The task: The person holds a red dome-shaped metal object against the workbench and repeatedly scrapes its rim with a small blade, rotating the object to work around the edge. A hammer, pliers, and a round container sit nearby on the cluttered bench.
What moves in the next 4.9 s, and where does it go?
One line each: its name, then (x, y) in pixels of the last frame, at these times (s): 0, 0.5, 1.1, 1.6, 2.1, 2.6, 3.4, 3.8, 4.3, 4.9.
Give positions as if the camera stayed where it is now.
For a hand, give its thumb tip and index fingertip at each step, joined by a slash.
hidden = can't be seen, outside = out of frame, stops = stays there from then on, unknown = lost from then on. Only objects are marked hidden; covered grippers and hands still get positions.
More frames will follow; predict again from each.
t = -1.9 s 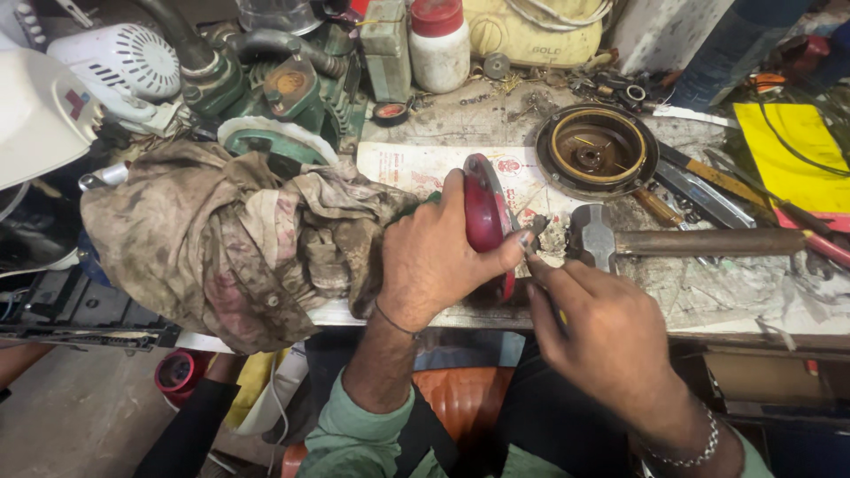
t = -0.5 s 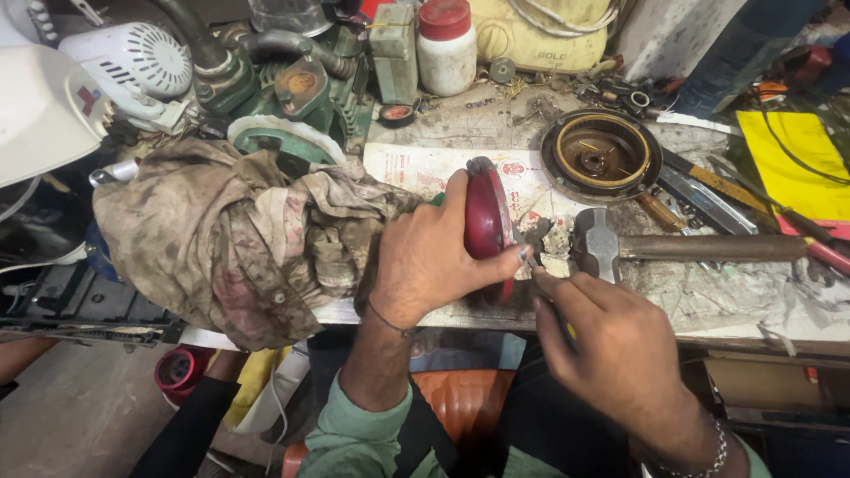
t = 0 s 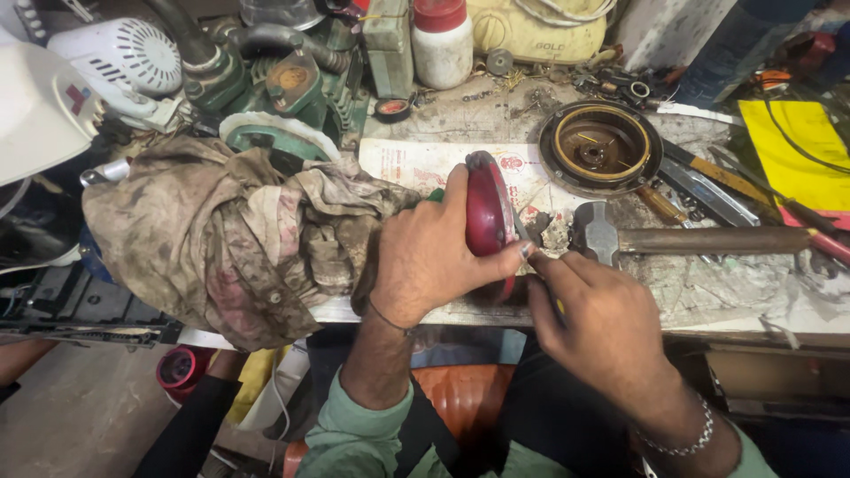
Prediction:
left hand: (527, 254)/(454, 167) (528, 251)/(454, 163) (526, 251)/(452, 163) (528, 253)/(455, 164) (529, 277)/(457, 171) (528, 262)/(461, 182) (531, 242)/(458, 190) (532, 250)/(462, 194) (530, 250)/(460, 185) (528, 244)/(456, 180)
right hand: (536, 289)/(538, 265) (535, 288)/(535, 267) (533, 290)/(533, 268) (536, 289)/(536, 268) (535, 291)/(533, 260) (534, 301)/(539, 283) (534, 292)/(534, 269) (539, 293)/(536, 268) (532, 290)/(541, 281) (533, 292)/(533, 273)

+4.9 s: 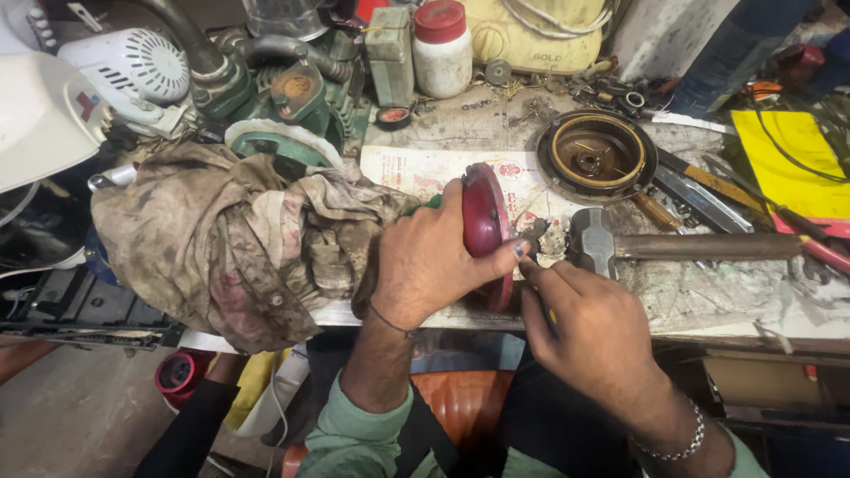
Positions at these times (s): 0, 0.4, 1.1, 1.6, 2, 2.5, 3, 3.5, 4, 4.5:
small blade with yellow and black handle: (534, 281) (535, 284) (540, 295) (531, 274) (540, 287) (535, 277) (538, 284) (538, 289) (534, 279) (545, 298)
left hand: (526, 250)/(455, 187) (534, 279)/(464, 168) (517, 249)/(460, 186) (511, 237)/(451, 182) (514, 240)/(457, 183) stops

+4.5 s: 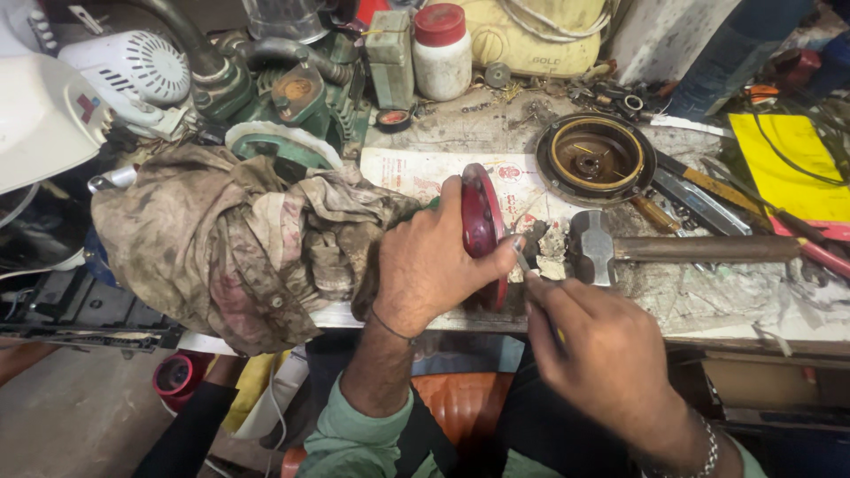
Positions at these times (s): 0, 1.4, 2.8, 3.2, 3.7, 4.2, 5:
small blade with yellow and black handle: (543, 300) (536, 284) (541, 295) (540, 294) (537, 296) (540, 295) (534, 286)
left hand: (515, 246)/(455, 186) (518, 248)/(457, 183) (522, 262)/(455, 173) (527, 260)/(455, 176) (527, 260)/(457, 177) (528, 263)/(460, 172) (511, 279)/(455, 168)

